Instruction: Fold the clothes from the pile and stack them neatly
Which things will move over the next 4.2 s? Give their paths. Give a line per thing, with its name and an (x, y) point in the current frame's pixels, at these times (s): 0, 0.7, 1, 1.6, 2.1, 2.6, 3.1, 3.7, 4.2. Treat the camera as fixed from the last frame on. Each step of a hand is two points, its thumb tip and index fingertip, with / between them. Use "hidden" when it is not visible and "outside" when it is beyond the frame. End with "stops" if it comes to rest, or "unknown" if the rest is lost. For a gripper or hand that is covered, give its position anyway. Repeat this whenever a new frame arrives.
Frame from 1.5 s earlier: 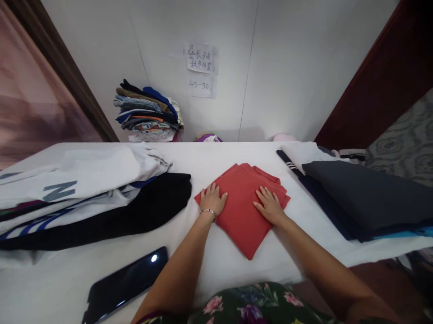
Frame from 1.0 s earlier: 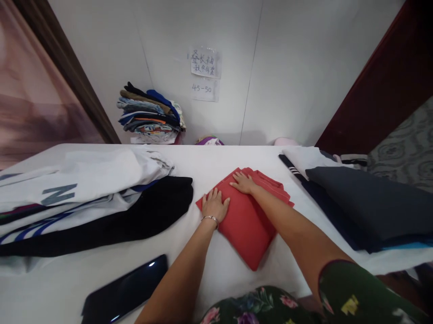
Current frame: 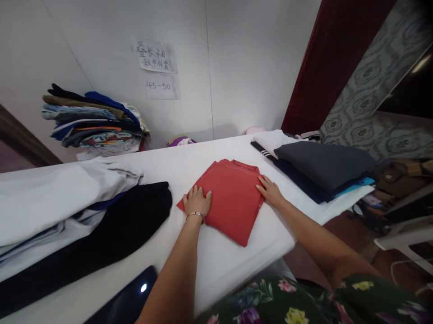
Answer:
folded red top: (227, 198) (229, 200) (232, 199) (236, 197) (237, 198) (233, 196) (231, 197) stops
left hand: (209, 191)/(203, 188) (205, 191)/(204, 188) (199, 190)/(192, 186) (188, 188)/(179, 185) (193, 191)/(177, 189) (184, 185)/(177, 175) (200, 184)/(189, 181) (205, 185)/(195, 188) (217, 179)/(206, 176)
right hand: (256, 186)/(258, 177) (253, 175)/(259, 166) (253, 175)/(259, 165) (260, 169)/(260, 166) (259, 174)/(262, 168) (260, 176)/(260, 167) (256, 181)/(256, 179) (235, 200)/(230, 188) unknown

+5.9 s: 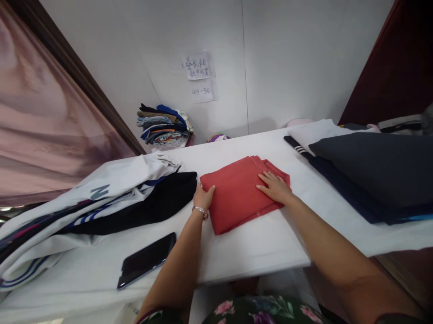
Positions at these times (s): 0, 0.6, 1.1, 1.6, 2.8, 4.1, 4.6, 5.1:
folded red top: (242, 192) (240, 191) (236, 191) (236, 193) (232, 191) (264, 126) (296, 125) (323, 123)
left hand: (214, 186)/(204, 181) (215, 185)/(202, 179) (212, 186)/(201, 181) (212, 185)/(201, 181) (208, 185)/(208, 183) (203, 182)/(212, 184) (211, 181)/(217, 188) (215, 183)/(219, 188)
right hand: (257, 185)/(259, 175) (258, 186)/(258, 177) (254, 187)/(253, 174) (254, 193)/(252, 182) (256, 184)/(251, 184) (283, 115)/(286, 113) unknown

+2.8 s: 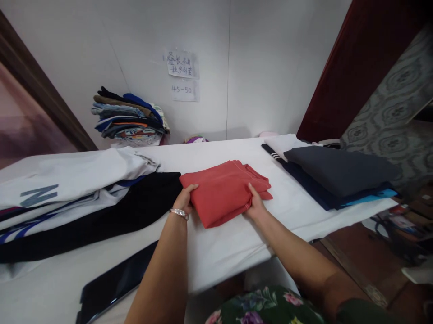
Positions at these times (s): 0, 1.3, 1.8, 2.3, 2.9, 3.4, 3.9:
folded red top: (225, 191) (254, 133) (276, 135) (293, 137) stops
left hand: (199, 186)/(198, 184) (192, 182)/(201, 186) (202, 182)/(206, 189) (207, 183)/(208, 190) (211, 187)/(208, 191) (213, 191)/(214, 193) (214, 193)/(216, 193)
right hand: (246, 184)/(240, 185) (269, 125)/(272, 124) unknown

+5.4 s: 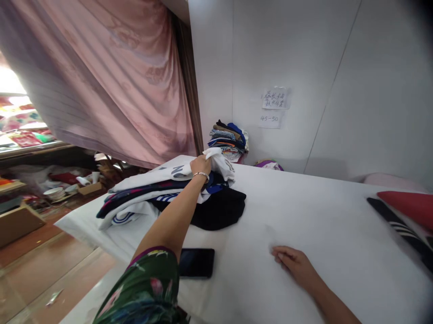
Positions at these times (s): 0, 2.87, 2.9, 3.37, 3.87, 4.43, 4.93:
white jacket with denim trim: (193, 167) (296, 232) (298, 232) (302, 240) (317, 252) (307, 241) (309, 249)
left hand: (209, 156)/(209, 161) (257, 199)/(264, 200) (256, 197)/(263, 198) (255, 204)/(258, 205) (296, 246)/(290, 251) outside (307, 201)/(307, 196)

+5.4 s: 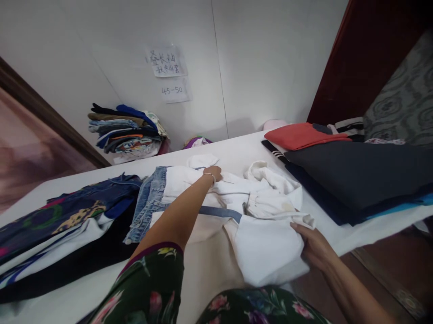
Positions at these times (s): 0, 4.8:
white jacket with denim trim: (230, 202) (201, 209)
left hand: (222, 176)/(219, 173) (142, 205)/(139, 207)
right hand: (291, 224)/(289, 211) (291, 237)/(275, 208)

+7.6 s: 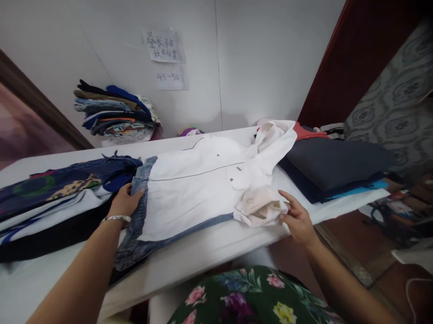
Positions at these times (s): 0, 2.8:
white jacket with denim trim: (203, 184) (222, 173)

